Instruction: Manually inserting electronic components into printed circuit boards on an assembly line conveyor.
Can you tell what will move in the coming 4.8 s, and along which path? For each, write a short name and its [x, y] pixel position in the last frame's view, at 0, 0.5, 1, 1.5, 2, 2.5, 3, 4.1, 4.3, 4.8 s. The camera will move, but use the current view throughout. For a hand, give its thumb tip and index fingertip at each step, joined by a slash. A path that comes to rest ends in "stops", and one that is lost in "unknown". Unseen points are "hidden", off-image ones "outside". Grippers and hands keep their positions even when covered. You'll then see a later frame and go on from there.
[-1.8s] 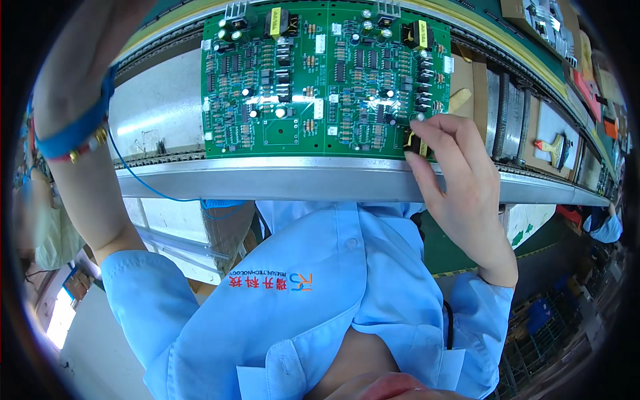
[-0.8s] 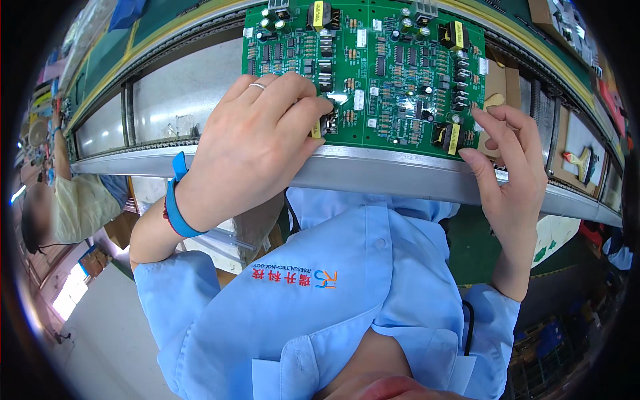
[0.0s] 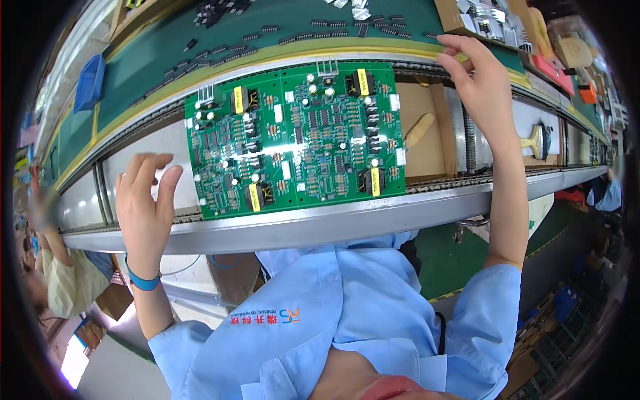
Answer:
green circuit board panel: [296, 138] [362, 132] [407, 134] stops
black IC chip: [431, 36] [411, 30] [429, 73] [443, 124] [452, 177] [451, 177] [452, 175] [446, 172] stops
left hand: [184, 178]/[177, 169] [266, 177]/[244, 167] [289, 166]/[281, 142] [257, 168]/[253, 151] [259, 180]/[258, 164] [259, 183]/[258, 167] [230, 190]/[233, 177] [231, 195]/[233, 183] [229, 196]/[233, 183] [234, 191]/[240, 176]
right hand: [439, 57]/[438, 39] [420, 41]/[411, 26] [421, 27]/[422, 28] [422, 38]/[430, 46] [453, 182]/[459, 182] [456, 185]/[461, 185] [463, 185]/[468, 182] [463, 183]/[466, 178] [462, 178]/[465, 174] [496, 143]/[499, 139]

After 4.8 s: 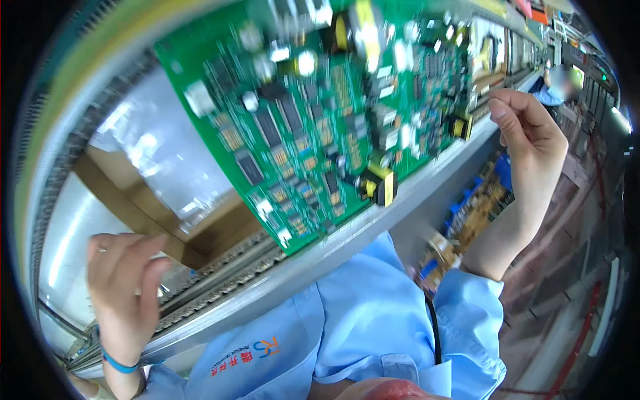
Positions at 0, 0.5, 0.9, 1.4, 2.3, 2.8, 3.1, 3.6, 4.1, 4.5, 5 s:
green circuit board panel: [392, 100] [392, 100] [372, 103] [389, 100] stops
black IC chip: hidden outside outside [377, 38] [345, 203] [352, 207] [353, 205] [351, 206] [349, 206] [353, 204] [339, 198]
left hand: [161, 264]/[155, 244] [249, 234]/[240, 231] [256, 232]/[245, 228] [169, 260]/[163, 246] [133, 298]/[125, 287] [142, 319]/[133, 305] [142, 320]/[133, 303] [142, 321]/[135, 303] [138, 319]/[133, 300] [134, 310]/[128, 293] [126, 301]/[118, 285]
right hand: [488, 100]/[489, 93] outside outside outside [348, 208]/[358, 207] [354, 211]/[364, 206] [358, 208]/[370, 203] [358, 209]/[366, 206] [352, 207]/[362, 209] [364, 208]/[369, 201] [363, 209]/[361, 194]

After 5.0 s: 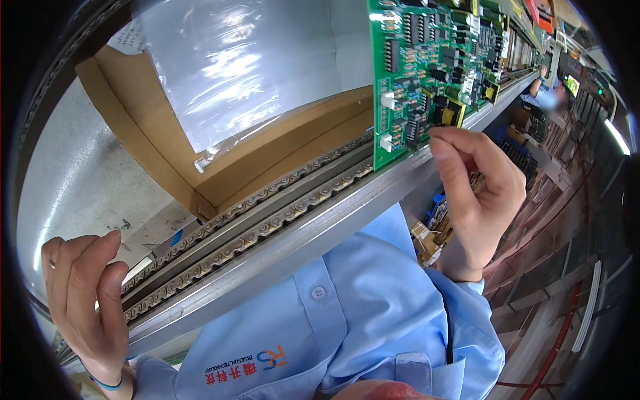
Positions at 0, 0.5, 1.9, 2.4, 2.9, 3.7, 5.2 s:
black IC chip: [413, 130] [414, 134] [396, 126] [404, 128] [399, 128] [410, 127] [408, 121]
left hand: [118, 265]/[109, 241] [122, 284]/[117, 266] [404, 141]/[372, 99] [429, 136]/[393, 99] [418, 137]/[393, 102] [416, 134]/[404, 97] [402, 138]/[395, 105]
right hand: [435, 142]/[437, 126] [423, 137]/[429, 131] [400, 182]/[416, 168] unknown

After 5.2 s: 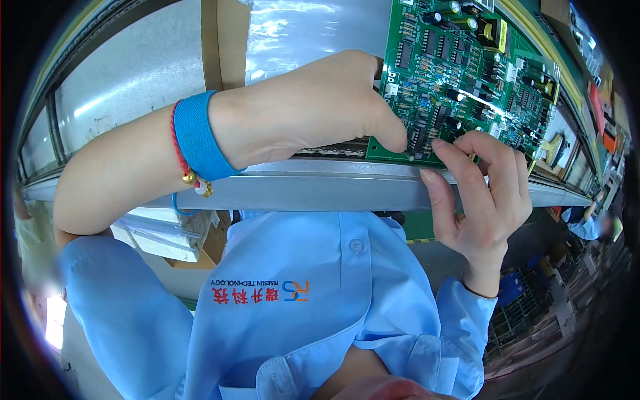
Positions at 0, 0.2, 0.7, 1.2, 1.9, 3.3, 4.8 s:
left hand: [402, 147]/[413, 125] [397, 148]/[408, 126] [409, 145]/[414, 119] [404, 142]/[409, 120] [395, 141]/[411, 113] [400, 140]/[413, 117] [283, 52]/[302, 60]
right hand: [433, 170]/[444, 144] [423, 167]/[436, 140] [415, 166]/[433, 132] [420, 161]/[433, 129] [428, 151]/[442, 132] [479, 195]/[487, 176] [504, 189]/[517, 174]

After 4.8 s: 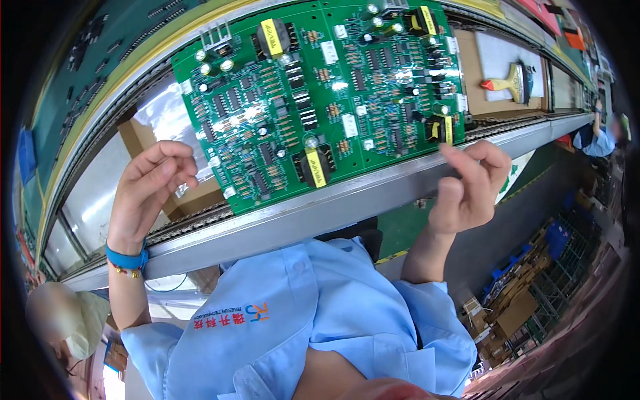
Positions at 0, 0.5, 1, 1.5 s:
right hand: [427, 170]/[442, 143] [458, 138]/[457, 129] [317, 245]/[328, 179] [265, 179]/[307, 116]

